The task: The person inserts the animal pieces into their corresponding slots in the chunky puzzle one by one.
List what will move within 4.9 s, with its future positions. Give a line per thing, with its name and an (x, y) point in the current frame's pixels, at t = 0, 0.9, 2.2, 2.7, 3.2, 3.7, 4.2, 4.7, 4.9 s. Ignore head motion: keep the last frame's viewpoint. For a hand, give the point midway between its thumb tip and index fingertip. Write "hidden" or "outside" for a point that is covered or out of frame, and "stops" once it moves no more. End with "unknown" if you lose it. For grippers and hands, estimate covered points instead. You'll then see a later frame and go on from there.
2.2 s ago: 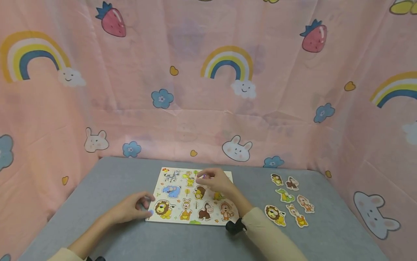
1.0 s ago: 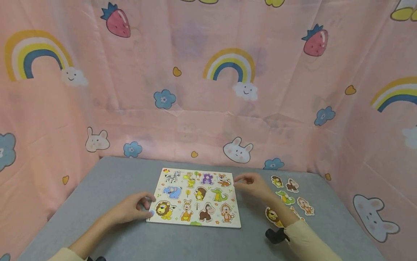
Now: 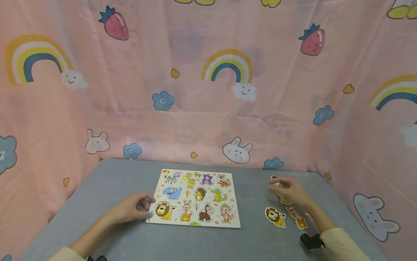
hedgehog puzzle piece: (276, 181) (276, 181) (275, 181) (274, 180) (269, 179) (261, 181) (250, 183) (239, 187) (236, 187)
right hand: (274, 185) (283, 181) (281, 180) (279, 179) (274, 178) (266, 180) (256, 183) (245, 185) (242, 186)

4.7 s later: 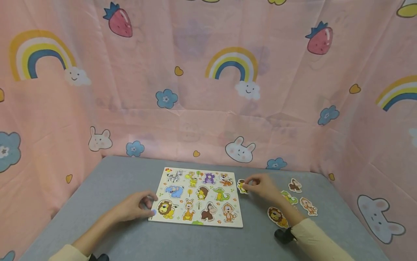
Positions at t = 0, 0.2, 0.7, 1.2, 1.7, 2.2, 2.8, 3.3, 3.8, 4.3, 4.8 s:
hedgehog puzzle piece: (242, 186) (238, 187) (230, 188) (219, 190) (209, 191) (204, 191) stops
right hand: (248, 185) (244, 185) (236, 187) (224, 189) (215, 189) (211, 188) (209, 190) stops

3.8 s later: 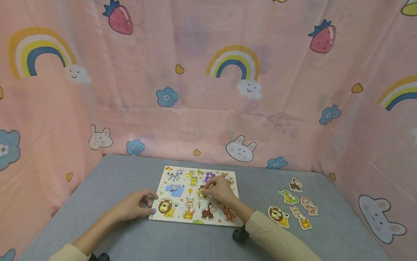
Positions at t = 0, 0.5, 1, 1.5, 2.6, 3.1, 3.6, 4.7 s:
right hand: (209, 191) (209, 191) (209, 191) (214, 187) (244, 189) (263, 191) (283, 191) (295, 195)

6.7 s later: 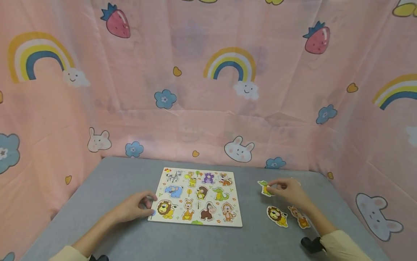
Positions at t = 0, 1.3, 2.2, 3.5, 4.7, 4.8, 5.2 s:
green crocodile puzzle piece: (267, 188) (231, 188) (221, 192) stops
right hand: (271, 187) (237, 187) (227, 190) stops

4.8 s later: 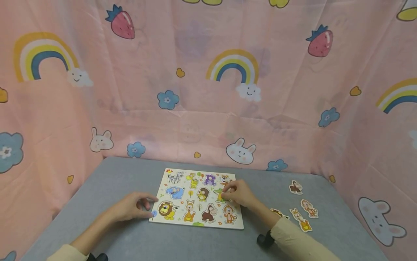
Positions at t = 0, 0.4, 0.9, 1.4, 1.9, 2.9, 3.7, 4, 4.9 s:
lion puzzle piece: (279, 213) (279, 213) (279, 213) (279, 213) (279, 213) (279, 213) (278, 216) (278, 216) (274, 206)
right hand: (228, 194) (228, 194) (230, 192) (247, 183) (260, 186) (281, 207) (283, 215) (282, 215) (278, 206)

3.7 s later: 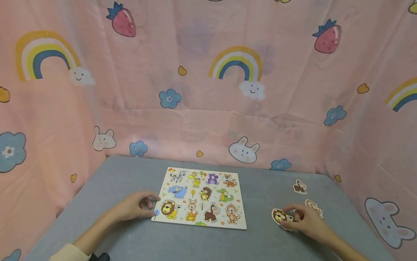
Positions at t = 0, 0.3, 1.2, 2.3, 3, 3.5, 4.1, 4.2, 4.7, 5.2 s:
lion puzzle piece: (282, 218) (282, 219) (277, 209) (252, 202) (231, 200) (217, 199) (204, 202) (201, 202) (189, 205) (179, 207)
right hand: (286, 216) (285, 215) (281, 206) (256, 199) (236, 198) (223, 196) (209, 200) (208, 200) (196, 202) (185, 204)

